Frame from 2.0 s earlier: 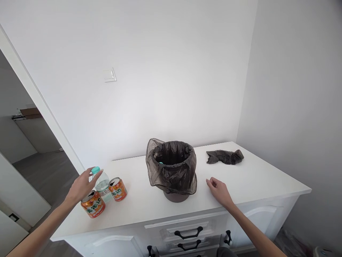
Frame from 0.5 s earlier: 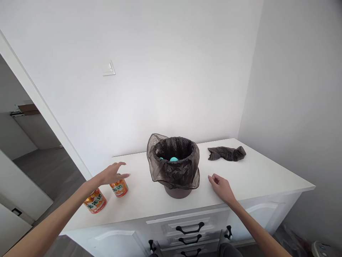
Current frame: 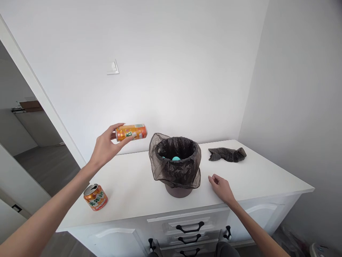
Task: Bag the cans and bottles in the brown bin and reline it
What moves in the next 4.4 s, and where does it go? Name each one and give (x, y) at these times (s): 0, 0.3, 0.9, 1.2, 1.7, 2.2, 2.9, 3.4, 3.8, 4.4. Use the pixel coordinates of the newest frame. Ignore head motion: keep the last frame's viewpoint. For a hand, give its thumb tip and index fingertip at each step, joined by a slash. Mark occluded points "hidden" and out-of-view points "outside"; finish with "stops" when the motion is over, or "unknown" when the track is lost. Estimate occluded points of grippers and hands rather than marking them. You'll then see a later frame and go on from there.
orange soda can: (131, 133) (180, 148) (180, 156) (180, 156) (180, 156) hidden hidden hidden hidden hidden
orange soda can: (96, 198) (96, 198) (96, 198) (102, 196) (163, 140) (179, 154) stops
left hand: (132, 137)/(124, 125) (180, 149)/(175, 137) (112, 184)/(106, 179) (108, 187)/(105, 184) (156, 131)/(156, 131) (141, 153)/(140, 151) (141, 187)/(140, 179) (141, 187)/(140, 180) (141, 187)/(141, 179) (138, 187)/(141, 178)

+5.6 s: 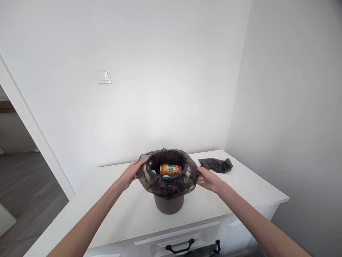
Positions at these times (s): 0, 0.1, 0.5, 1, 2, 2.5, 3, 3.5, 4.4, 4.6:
translucent black trash bag with cans and bottles: (168, 175) (168, 170) (169, 152) (164, 142) (96, 176) (104, 215) (117, 236) (128, 247) outside (170, 252)
left hand: (148, 158)/(149, 164) (148, 155)/(146, 160) (146, 133)/(146, 135) (136, 121)/(133, 123) (24, 117)/(19, 115) (51, 185)/(43, 191) (62, 193)/(61, 202) (97, 186)/(88, 202) (162, 237)/(164, 191) (160, 213)/(165, 210)

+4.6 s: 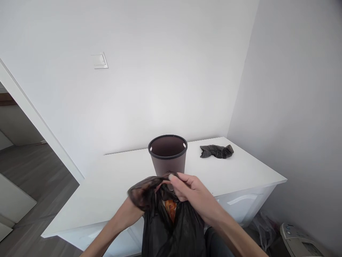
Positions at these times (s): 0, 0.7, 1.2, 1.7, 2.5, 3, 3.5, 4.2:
translucent black trash bag with cans and bottles: (171, 221) (162, 219) (144, 224) (144, 224) (144, 224) (149, 221) (152, 234) (148, 240)
left hand: (161, 190)/(166, 188) (142, 170)/(140, 186) (158, 194)/(158, 189) (139, 179)/(142, 190) (142, 176)/(136, 184) (147, 180)/(147, 180) (156, 213)/(168, 198) (143, 216)/(152, 214)
right hand: (170, 177)/(176, 191) (194, 167)/(196, 170) (142, 175)/(139, 177) (169, 161)/(164, 178) (152, 176)/(149, 191) (152, 184)/(152, 180) (135, 209)/(133, 201) (148, 218)/(148, 227)

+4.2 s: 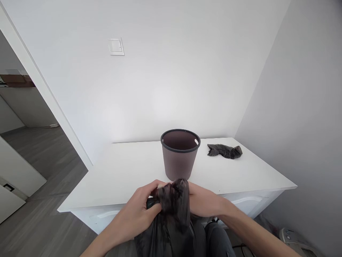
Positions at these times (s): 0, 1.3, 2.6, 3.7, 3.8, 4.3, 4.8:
translucent black trash bag with cans and bottles: (170, 221) (181, 217) (265, 186) (247, 160) stops
empty translucent black trash bag: (224, 151) (224, 151) (224, 151) (224, 151) (224, 151) (217, 149) (198, 194)
left hand: (162, 200)/(169, 199) (172, 170)/(179, 171) (151, 169)/(153, 171) (153, 172)/(153, 181) (153, 172)/(152, 181) (152, 175)/(151, 183) (182, 192)/(180, 177)
right hand: (169, 202)/(170, 210) (194, 187)/(185, 187) (282, 168)/(273, 165) (205, 162)/(204, 159) (206, 158)/(207, 156) (208, 159)/(207, 156) (219, 197)/(213, 197)

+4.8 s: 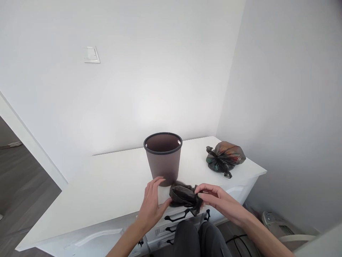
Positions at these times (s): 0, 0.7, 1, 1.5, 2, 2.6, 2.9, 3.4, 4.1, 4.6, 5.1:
empty translucent black trash bag: (185, 196) (184, 218) (189, 222) (166, 198) (182, 221) (190, 215) (209, 200) (174, 201) (94, 167) (140, 140) (142, 137)
right hand: (201, 195)/(197, 196) (215, 197)/(209, 201) (212, 200)/(206, 202) (207, 195)/(200, 188) (210, 182)/(209, 178) (218, 173)/(215, 168) (235, 187)/(250, 177) (219, 232)/(197, 226) (156, 154)/(144, 128) (158, 146)/(154, 144) (161, 149)/(160, 147)

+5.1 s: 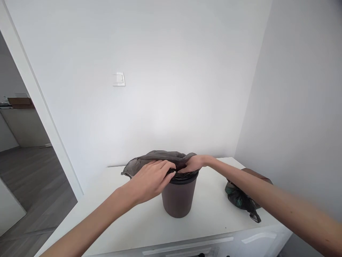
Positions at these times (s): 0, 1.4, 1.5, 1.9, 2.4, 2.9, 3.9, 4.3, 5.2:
brown plastic bin: (178, 193) (178, 193) (178, 193) (178, 193) (178, 193) (181, 176) (224, 160) stops
empty translucent black trash bag: (160, 162) (183, 169) (183, 169) (180, 173) (175, 183) (176, 172) (223, 155) stops
right hand: (179, 174)/(177, 171) (198, 192)/(189, 165) (198, 196)/(189, 167) (201, 197)/(197, 192) (195, 199)/(189, 190) (178, 174)/(184, 173) (201, 198)/(198, 186) (202, 208)/(201, 196) unknown

